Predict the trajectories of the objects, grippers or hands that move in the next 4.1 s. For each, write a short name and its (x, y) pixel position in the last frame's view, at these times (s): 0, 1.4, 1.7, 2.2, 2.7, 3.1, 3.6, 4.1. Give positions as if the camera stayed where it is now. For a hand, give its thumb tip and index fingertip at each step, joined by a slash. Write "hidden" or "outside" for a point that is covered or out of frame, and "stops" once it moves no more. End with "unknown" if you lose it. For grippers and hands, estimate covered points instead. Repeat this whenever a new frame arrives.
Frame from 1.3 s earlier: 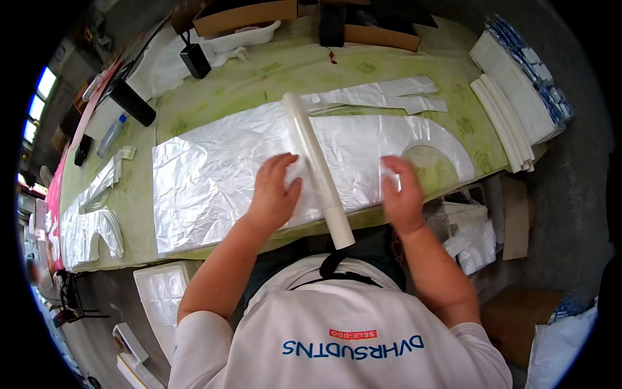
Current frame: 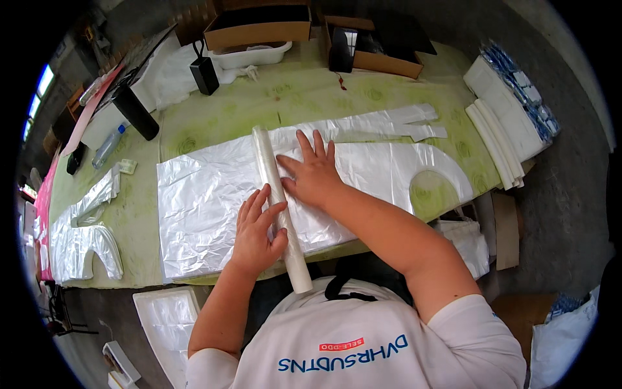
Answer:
white rolling tube: (279, 208) (278, 211) (279, 209) (277, 208) (230, 220) (177, 233) (159, 237) (224, 251)
white plastic apron: (282, 199) (263, 203) (255, 202) (239, 200) (211, 211) (176, 217) (157, 218) (217, 227)
left hand: (280, 232)/(283, 206) (272, 223)/(279, 204) (288, 223)/(292, 200) (284, 232)/(286, 206) (251, 262)/(248, 230) (208, 258)/(181, 229) (171, 261)/(146, 238) (230, 272)/(224, 244)
right hand: (285, 183)/(284, 158) (277, 249)/(261, 232) (292, 231)/(284, 221) (395, 137)/(403, 123) (389, 240)/(389, 233) (357, 271)/(353, 268) (360, 271)/(356, 267) (335, 270)/(329, 261)

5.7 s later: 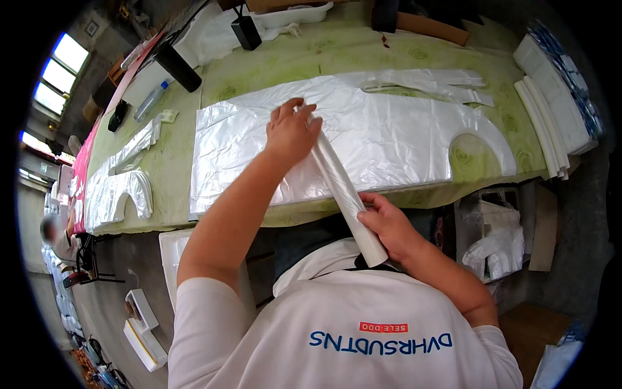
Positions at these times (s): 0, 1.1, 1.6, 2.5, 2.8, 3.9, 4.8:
white rolling tube: (338, 183) (332, 169) (348, 182) (372, 200) (415, 261) (365, 93) (365, 104)
white plastic apron: (328, 165) (323, 157) (337, 164) (331, 158) (325, 161) (328, 191) (314, 166)
left hand: (317, 123)/(312, 106) (290, 101)/(285, 92) (297, 100)/(289, 94) (289, 108)/(290, 90) (286, 108)/(290, 87) (317, 204)/(341, 179) (323, 226)/(318, 178)
right hand: (358, 215)/(353, 199) (358, 220)/(365, 190) (377, 236)/(378, 214) (413, 274)/(411, 245) (450, 309)/(454, 284) (413, 127)/(412, 100) (335, 194)/(331, 189)

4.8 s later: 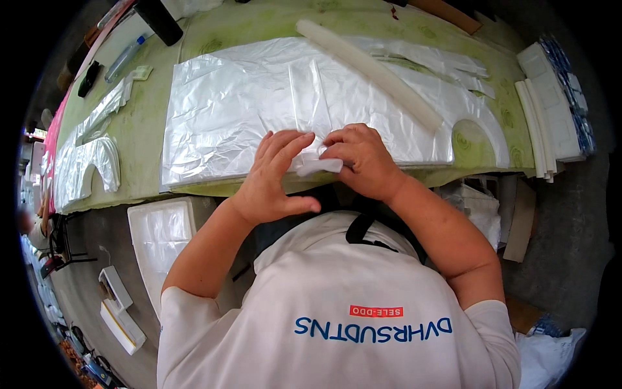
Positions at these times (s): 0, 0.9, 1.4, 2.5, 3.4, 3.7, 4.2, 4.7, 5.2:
white plastic apron: (313, 131) (311, 114) (323, 151) (319, 131) (317, 208) (321, 203) (219, 220) (173, 279) hidden
left hand: (320, 200)/(317, 145) (329, 153)/(317, 97) (301, 177)/(327, 149) (328, 162)/(322, 115) (311, 194)/(315, 185) (305, 211)/(299, 199) (209, 232)/(206, 224) (161, 284)/(159, 278) (147, 253)/(145, 249)
right hand: (332, 165)/(328, 158) (328, 129)/(332, 113) (354, 179)/(344, 162) (332, 123)/(338, 113) (326, 193)/(324, 170) (334, 185)/(334, 173) (326, 193)/(321, 182) (319, 198)/(313, 191) (423, 131)/(426, 107)

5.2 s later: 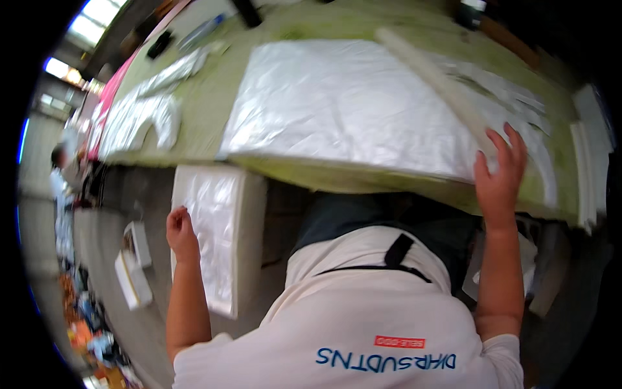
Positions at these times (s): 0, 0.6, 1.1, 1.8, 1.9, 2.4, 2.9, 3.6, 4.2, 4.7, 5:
white rolling tube: (443, 86) (422, 135) (431, 140) (423, 135) (423, 135) (423, 135) (423, 135) (427, 128) (380, 125) stops
white plastic apron: (369, 105) (369, 105) (369, 105) (435, 140) (441, 137) (435, 124) (392, 122) (410, 121) (381, 124) (386, 124) (390, 121)
left hand: (185, 213)/(184, 209) (433, 155)/(439, 124) (463, 160)/(475, 135) (473, 150)/(464, 143) (475, 154)/(465, 143) (494, 85)/(485, 81) (291, 81)/(279, 70) (415, 130)/(428, 98) (386, 151)/(399, 120) stops
right hand: (486, 154)/(492, 130) (406, 229)/(419, 211) (416, 230)/(424, 207) (487, 168)/(496, 152) (494, 145)/(506, 125) (504, 140)/(518, 118) (517, 141)/(529, 133) (410, 201)/(416, 175) (394, 104)/(398, 83) (550, 125)/(561, 125) (506, 114)/(516, 91)

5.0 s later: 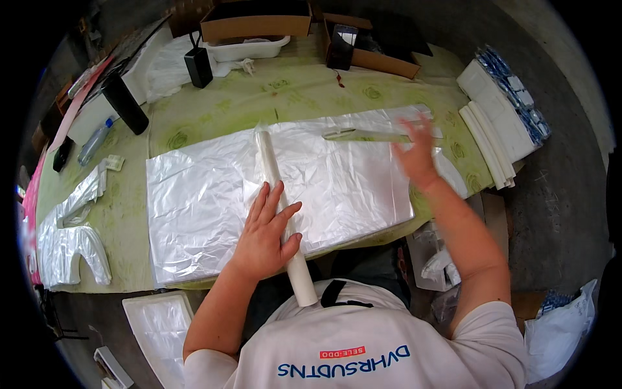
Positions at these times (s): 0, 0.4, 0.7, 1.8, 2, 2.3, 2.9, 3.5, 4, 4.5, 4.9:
white rolling tube: (282, 216) (283, 218) (284, 221) (174, 240) (168, 239) (156, 236) (222, 246) (278, 257) (309, 238) (344, 237) (347, 240)
white plastic apron: (287, 194) (265, 204) (251, 205) (168, 218) (163, 217) (152, 213) (208, 211) (270, 233) (305, 215) (331, 220) (335, 226)
left hand: (294, 238)/(297, 207) (282, 233)/(279, 202) (309, 242)/(310, 215) (170, 255)/(156, 231) (179, 254)/(164, 231) (174, 250)/(145, 227) (219, 255)/(200, 223) (306, 296)/(258, 259) (324, 277)/(291, 244) (303, 179)/(276, 158) (299, 184)/(279, 172)
right hand: (391, 144)/(397, 119) (285, 222)/(270, 193) (291, 255)/(276, 241) (341, 279)/(334, 276) (337, 281)/(330, 280) (337, 280)/(329, 277) (323, 274)/(315, 263) (288, 271)/(289, 274) (321, 258)/(313, 248) (368, 267)/(362, 248) (374, 273)/(367, 254)

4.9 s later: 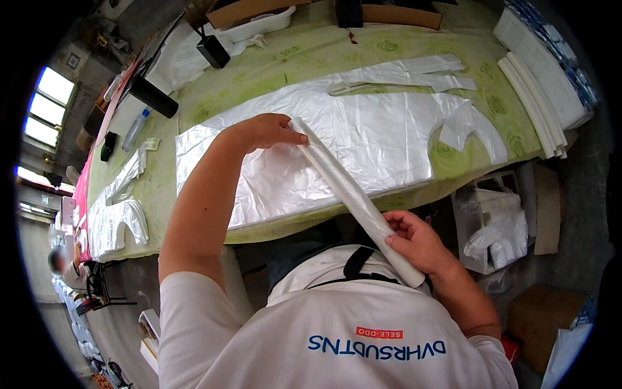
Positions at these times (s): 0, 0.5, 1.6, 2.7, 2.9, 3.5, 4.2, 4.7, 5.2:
white rolling tube: (357, 201) (346, 195) (419, 211) (373, 113) stops
white plastic apron: (342, 185) (331, 177) (322, 170) (322, 184) (318, 167) (318, 167) (334, 198) (336, 173) (337, 178)
left hand: (306, 143)/(293, 134) (284, 116)/(283, 120) (326, 206)/(319, 151) (321, 223)/(326, 191) (311, 204)/(296, 166) (332, 207)/(325, 157) (313, 209)/(327, 193) (320, 182)/(311, 163) (345, 207)/(340, 169)
right hand: (385, 240)/(381, 218) (371, 229)/(369, 207) (450, 281)/(453, 248) (339, 207)/(333, 196) (333, 190)/(334, 185) (334, 180)/(339, 165) (363, 206)/(351, 194) (350, 178)/(359, 177) (355, 179)/(353, 153)

